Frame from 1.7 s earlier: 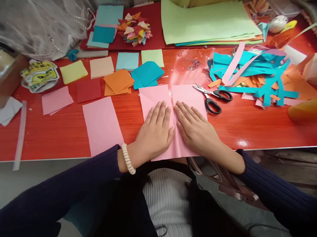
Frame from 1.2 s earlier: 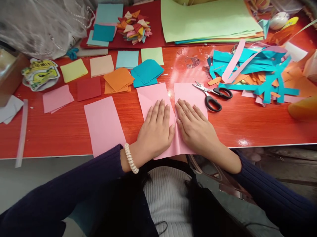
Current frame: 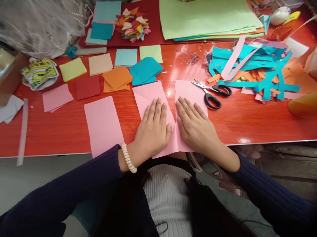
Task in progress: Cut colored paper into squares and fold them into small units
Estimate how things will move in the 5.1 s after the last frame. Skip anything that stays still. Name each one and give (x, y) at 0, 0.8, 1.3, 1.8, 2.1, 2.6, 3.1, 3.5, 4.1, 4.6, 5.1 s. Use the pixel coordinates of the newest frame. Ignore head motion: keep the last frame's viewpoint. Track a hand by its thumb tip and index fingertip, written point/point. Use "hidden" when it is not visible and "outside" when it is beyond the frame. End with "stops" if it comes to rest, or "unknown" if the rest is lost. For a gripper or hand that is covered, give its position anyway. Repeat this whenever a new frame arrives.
pink paper strip: (104, 128) (104, 128) (104, 128) (104, 128) (104, 128) (104, 128) (104, 128) (98, 130) (96, 136) (158, 128) (159, 129)
pink paper strip: hidden hidden (157, 116) (155, 114) (155, 115) (155, 115) (155, 116) (156, 117) (158, 123) (181, 113) (193, 122)
right hand: (179, 119)/(175, 102) (179, 120)/(176, 103) (180, 129)/(176, 111) (180, 127)/(176, 109) (181, 127)/(178, 110) (182, 128)/(179, 110) (185, 131)/(179, 112) (177, 144)/(171, 121) (177, 153)/(165, 144) (186, 164)/(179, 149) (205, 153)/(192, 143)

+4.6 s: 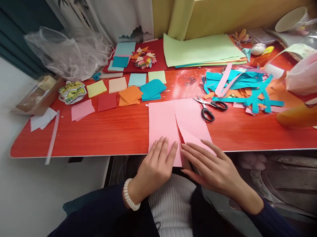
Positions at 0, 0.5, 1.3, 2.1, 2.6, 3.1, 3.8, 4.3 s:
pink paper strip: (163, 133) (165, 133) (195, 134) (209, 127) (190, 117) (184, 121) (181, 124) (178, 125)
pink paper strip: (182, 122) (193, 129) hidden hidden hidden hidden hidden hidden
left hand: (170, 158)/(178, 144) (160, 158)/(169, 145) (204, 173)/(197, 147) (177, 117)/(177, 91) (165, 107)/(165, 89) (153, 123)/(151, 111) (151, 125)/(151, 116) (150, 127)/(146, 114)
right hand: (188, 167)/(182, 152) (205, 158)/(192, 147) (207, 157)/(192, 170) (231, 148)/(221, 141) (227, 130)/(225, 119) (215, 128)/(227, 108) (210, 128)/(214, 115) (208, 130)/(209, 123)

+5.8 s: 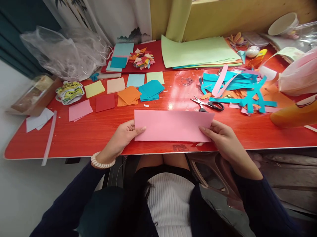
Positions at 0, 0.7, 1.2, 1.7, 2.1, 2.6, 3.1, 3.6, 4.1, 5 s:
pink paper strip: (173, 126) (174, 125) (192, 131) (191, 133) (182, 129) stops
left hand: (147, 127)/(148, 122) (144, 131)/(144, 128) (148, 101)/(146, 102) (107, 98)/(104, 93) (105, 106)/(98, 95) (96, 94)/(95, 93) (95, 95)/(94, 96) (102, 101)/(99, 94) (105, 111)/(104, 100) (88, 100)/(92, 98)
right hand: (202, 128)/(196, 118) (202, 132)/(198, 128) (218, 137)/(213, 130) (217, 137)/(214, 125) (205, 129)/(202, 120) (206, 129)/(203, 122) stops

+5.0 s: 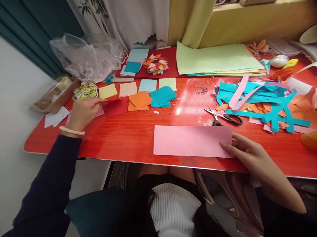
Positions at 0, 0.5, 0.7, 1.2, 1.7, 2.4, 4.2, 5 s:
pink paper strip: (192, 141) (192, 141) (192, 141) (193, 141) (197, 140) (196, 140) (173, 108) (183, 97)
red paper square: (114, 103) (113, 102) (115, 104) (166, 145) (167, 142) (163, 140) (148, 120) (151, 114)
black-handled scissors: (221, 117) (221, 117) (221, 117) hidden hidden hidden (235, 119) (186, 145)
left hand: (101, 103)/(105, 101) (105, 102)/(104, 103) (107, 104)/(104, 104) (154, 153)/(165, 151) (161, 142)/(156, 124) (153, 146)/(152, 146) (143, 126)/(133, 132) (146, 125)/(141, 128)
right hand: (222, 145)/(217, 137) (222, 144)/(217, 133) (221, 145)/(217, 133) (221, 146)/(218, 134) (226, 144)/(240, 151) (227, 147)/(224, 140) (247, 127)/(246, 116) (189, 165)/(175, 147)

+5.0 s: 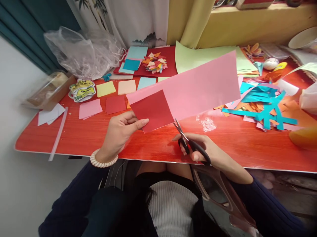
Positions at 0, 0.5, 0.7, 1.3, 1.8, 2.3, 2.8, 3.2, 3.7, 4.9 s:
pink paper strip: (184, 94) (191, 93) (191, 93) (189, 93) (188, 95) (185, 96) (183, 102) (182, 107) (176, 114) (177, 119)
red paper square: (152, 111) (157, 113) (158, 113) (157, 113) (157, 114) (156, 115) (158, 118) (160, 121) (161, 123) (162, 127)
black-handled scissors: (187, 141) (189, 138) (189, 138) (188, 137) (187, 137) (185, 138) (185, 138) (183, 139) (185, 138) (183, 136)
left hand: (148, 121)/(142, 125) (153, 123)/(145, 128) (153, 123)/(147, 127) (154, 122)/(152, 122) (154, 123)/(152, 122) (154, 123)/(150, 125) (156, 126)/(153, 130) (157, 128)/(152, 133) (158, 129)/(154, 134) (158, 135)/(155, 140)
right hand: (191, 159)/(175, 143) (190, 150)/(177, 139) (190, 150)/(177, 140) (188, 147)/(175, 139) (186, 146)/(179, 142) (179, 146)/(178, 143) (179, 143)/(174, 139) (176, 142)/(176, 145) (177, 138)/(178, 146) (177, 133)/(183, 149)

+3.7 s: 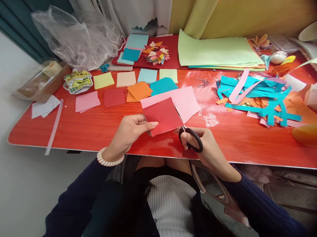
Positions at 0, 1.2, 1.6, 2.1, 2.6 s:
pink paper strip: (179, 107) (180, 113) (179, 114) (180, 115) (179, 117)
red paper square: (163, 117) (164, 122) (164, 124) (165, 128) (164, 130)
black-handled scissors: (187, 133) (186, 131) (185, 130) (184, 130) (181, 130)
left hand: (159, 123)/(155, 128) (159, 129)/(156, 134) (159, 131)/(158, 134) (160, 135)/(159, 138) (161, 136)/(156, 142)
right hand: (179, 133)/(180, 141) (180, 127)/(184, 144) (177, 128)/(183, 143) stops

